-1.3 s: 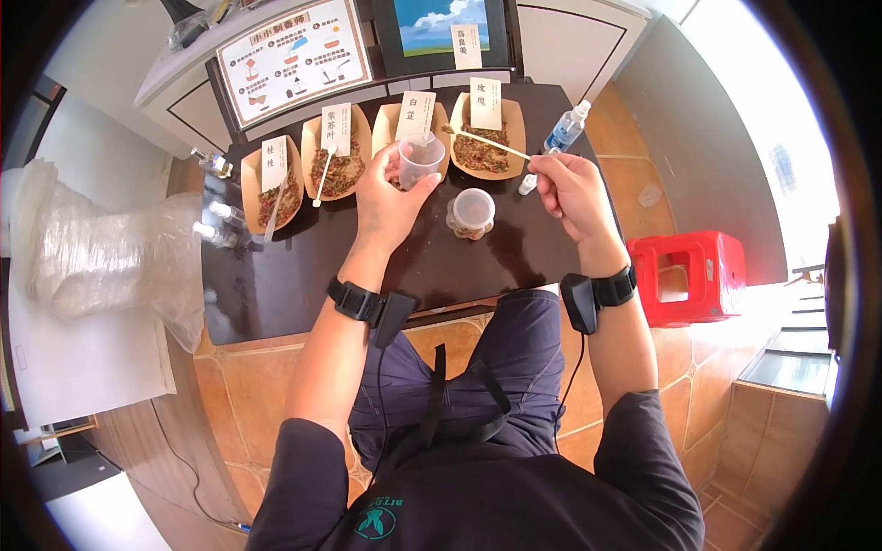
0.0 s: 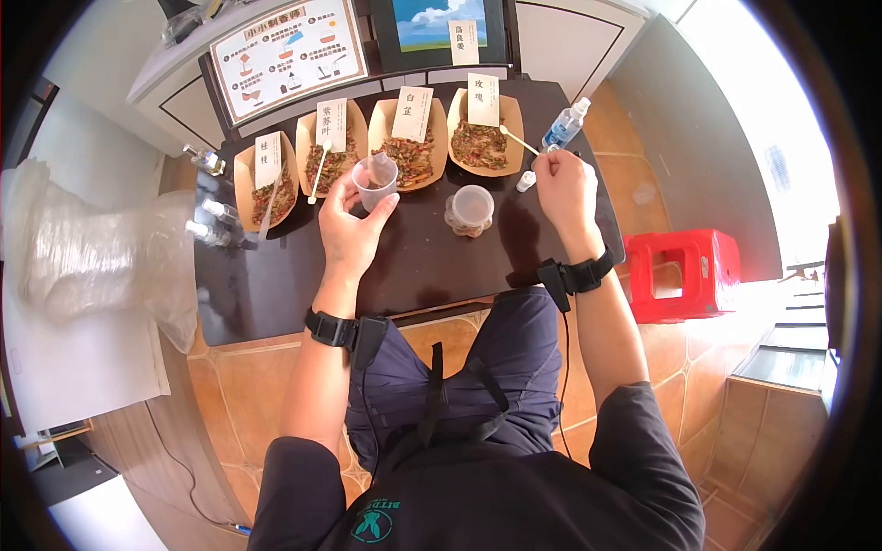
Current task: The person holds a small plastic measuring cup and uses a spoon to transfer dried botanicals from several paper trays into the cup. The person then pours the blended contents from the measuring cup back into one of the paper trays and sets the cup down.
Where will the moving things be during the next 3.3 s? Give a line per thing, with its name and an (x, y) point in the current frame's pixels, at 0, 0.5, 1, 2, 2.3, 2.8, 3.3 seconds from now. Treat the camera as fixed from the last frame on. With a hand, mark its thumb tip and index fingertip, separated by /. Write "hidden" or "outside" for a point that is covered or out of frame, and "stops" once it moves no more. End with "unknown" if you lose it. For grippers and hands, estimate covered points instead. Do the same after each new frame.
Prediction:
small clear plastic measuring cup: (375, 180) (378, 179) (385, 173) (417, 161) (404, 166) (371, 180) (347, 198)
long thin cream spoon: (522, 143) (507, 160) (502, 154) (459, 162) (493, 135) (496, 159) (494, 163)
left hand: (393, 198)/(366, 167) (396, 197)/(367, 164) (402, 191)/(374, 158) (430, 181)/(406, 146) (417, 184)/(394, 151) (389, 197)/(359, 167) (364, 216)/(333, 187)
right hand: (543, 159)/(544, 167) (529, 172)/(530, 179) (530, 166)/(528, 180) (506, 180)/(514, 190) (529, 160)/(531, 164) (515, 178)/(521, 189) (514, 176)/(523, 185)

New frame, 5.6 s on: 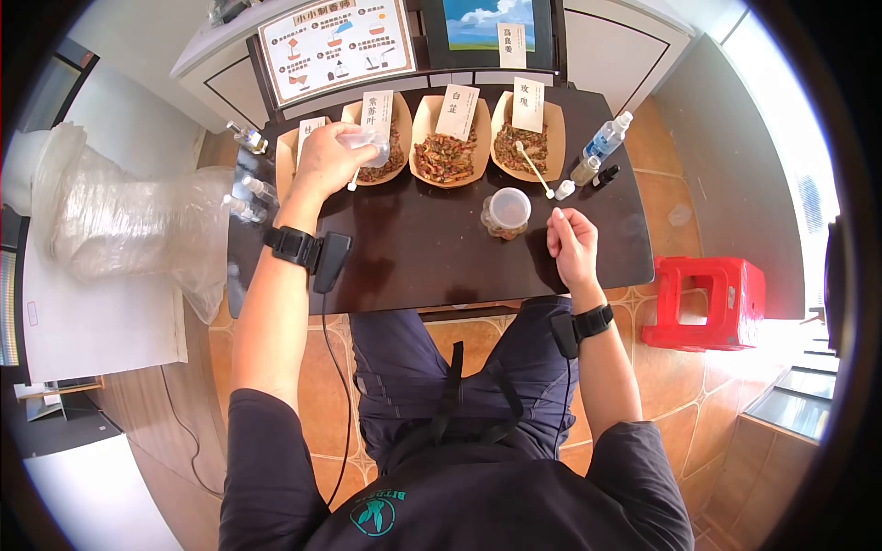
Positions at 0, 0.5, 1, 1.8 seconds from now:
small clear plastic measuring cup: (364, 146) (360, 149) (383, 213) (395, 218)
left hand: (371, 153)/(356, 136) (367, 151)/(351, 143) (400, 231)/(372, 204) (419, 232)/(379, 210)

